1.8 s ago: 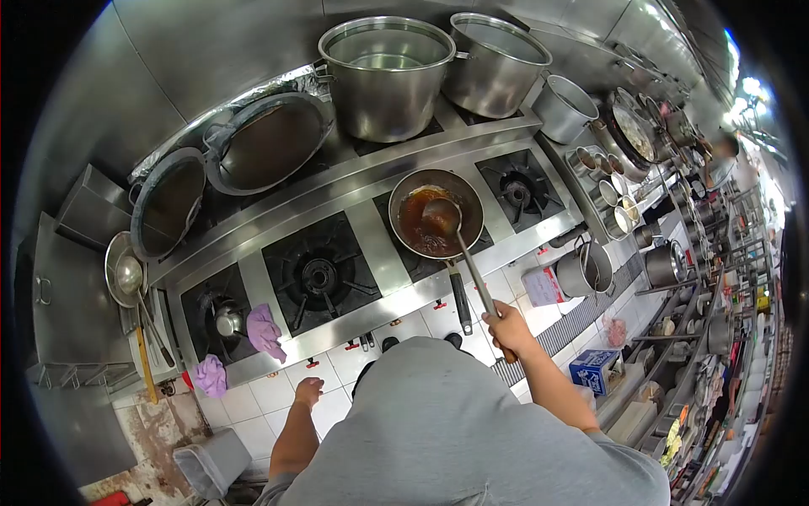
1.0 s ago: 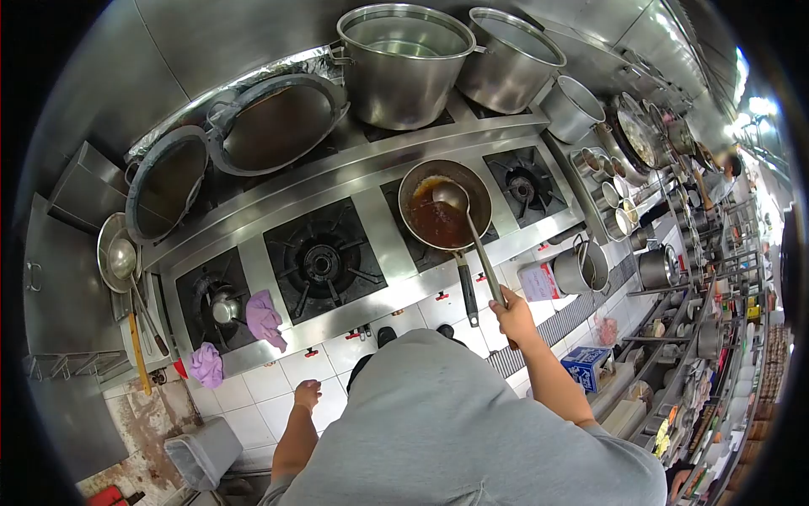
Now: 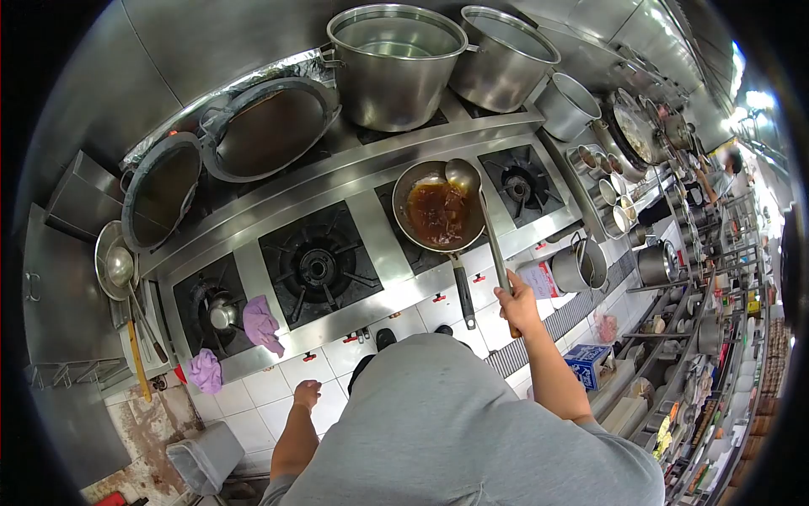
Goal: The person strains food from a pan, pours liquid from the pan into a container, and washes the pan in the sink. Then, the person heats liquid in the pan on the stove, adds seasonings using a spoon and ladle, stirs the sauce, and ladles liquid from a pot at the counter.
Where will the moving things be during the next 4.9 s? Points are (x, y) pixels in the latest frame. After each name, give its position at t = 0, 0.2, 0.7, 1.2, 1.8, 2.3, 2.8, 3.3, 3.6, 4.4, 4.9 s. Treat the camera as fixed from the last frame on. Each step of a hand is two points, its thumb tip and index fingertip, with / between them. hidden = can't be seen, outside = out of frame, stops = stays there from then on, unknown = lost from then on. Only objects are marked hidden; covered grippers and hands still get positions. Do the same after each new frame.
long steel ladle with wooden grip: (489, 228) (488, 250) (463, 249) (466, 242) (472, 255) (461, 246) (480, 243) (480, 261) (480, 250) (484, 249) (477, 267)
right hand: (496, 291)/(503, 270) (497, 310)/(502, 292) (479, 307)/(477, 294) (475, 298)/(475, 284) (481, 314)/(481, 302) (471, 302)/(471, 290) (482, 293)/(485, 278) (484, 317)/(487, 302) (482, 301)/(485, 288) (487, 305)/(493, 288) (484, 319)/(486, 303)

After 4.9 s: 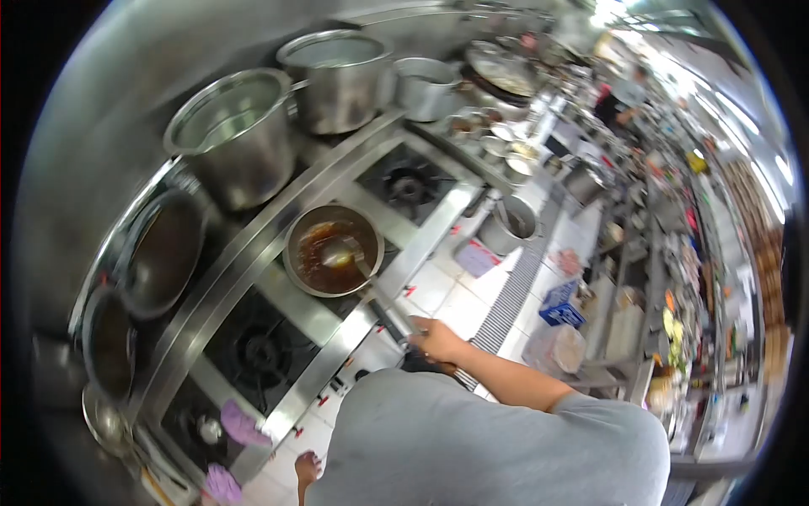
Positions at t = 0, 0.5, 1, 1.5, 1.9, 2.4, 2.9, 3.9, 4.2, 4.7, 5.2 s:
long steel ladle with wooden grip: (379, 295) (371, 281) (379, 274) (378, 287) (375, 288) (382, 276) (383, 271) (364, 229) (371, 236) (355, 145) (263, 103)
left hand: (320, 454)/(320, 450) (315, 443)/(315, 443) (323, 453)/(325, 453) (328, 459)/(329, 457) (322, 457)/(321, 455) (316, 446)/(316, 446) (327, 444)/(329, 445) (404, 434)/(397, 432) (424, 434)/(419, 433) (357, 426)/(354, 427) (363, 445)/(361, 441)
right hand: (408, 339)/(406, 322) (403, 335)/(402, 324) (403, 319)/(401, 306) (408, 333)/(406, 319) (409, 339)/(407, 321) (410, 325)/(411, 308) (422, 330)/(421, 306) (435, 238)/(424, 224) (432, 258)/(428, 252) (402, 213)/(401, 186) (276, 99)/(283, 97)

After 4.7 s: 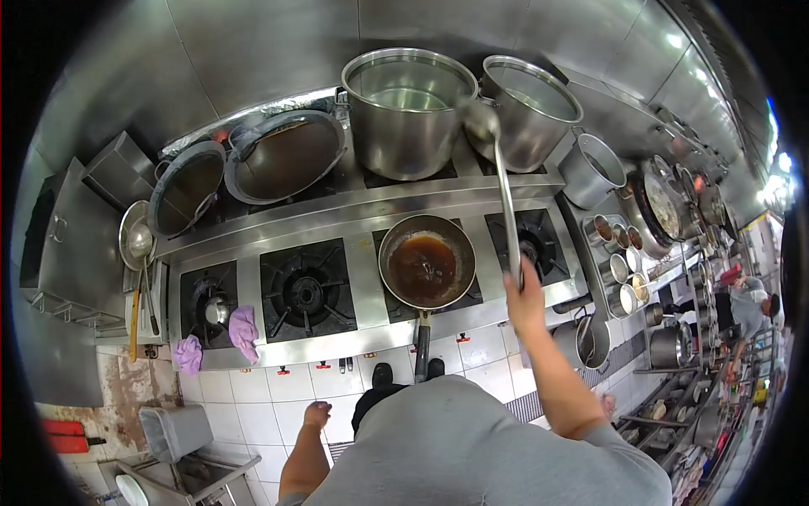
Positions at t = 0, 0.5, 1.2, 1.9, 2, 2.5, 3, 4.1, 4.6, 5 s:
long steel ladle with wooden grip: (506, 192) (448, 101) (530, 156) (558, 503) outside outside outside hidden outside outside
left hand: (331, 406)/(329, 405) (323, 422)/(324, 419) (310, 398)/(311, 394) (433, 390)/(433, 385) (453, 393)/(453, 387) (566, 432)/(564, 428) outside outside outside outside
right hand: (505, 279)/(521, 256) (462, 105)/(468, 108) (518, 255)/(545, 227) outside outside outside outside outside outside outside

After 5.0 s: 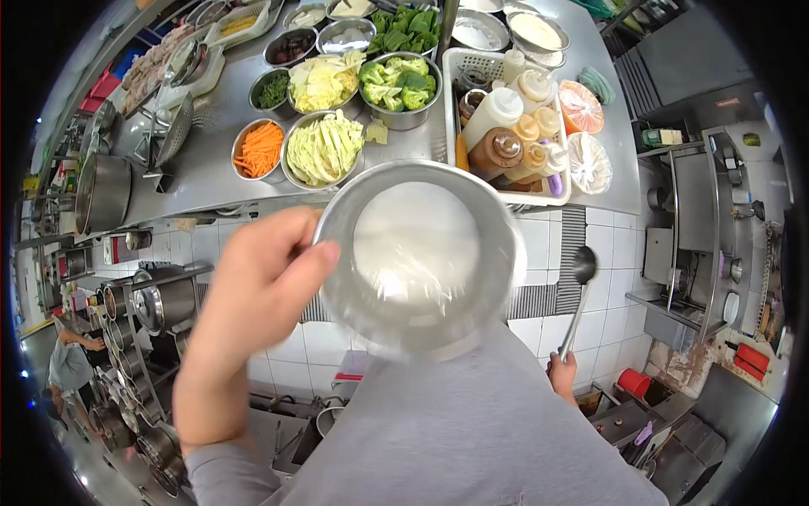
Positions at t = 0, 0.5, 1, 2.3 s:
long steel ladle with wooden grip: (576, 314) (582, 227) (479, 240) (464, 221)
steel bowl of whitish liquid: (418, 257) (407, 180) (412, 173) (409, 169)
left hand: (331, 248)/(320, 261) (372, 198)/(372, 213) (392, 208)/(391, 219) (392, 202)/(391, 223)
right hand: (553, 353)/(556, 352) (562, 350)/(570, 330) (532, 330)/(537, 289) (510, 316)/(511, 268)

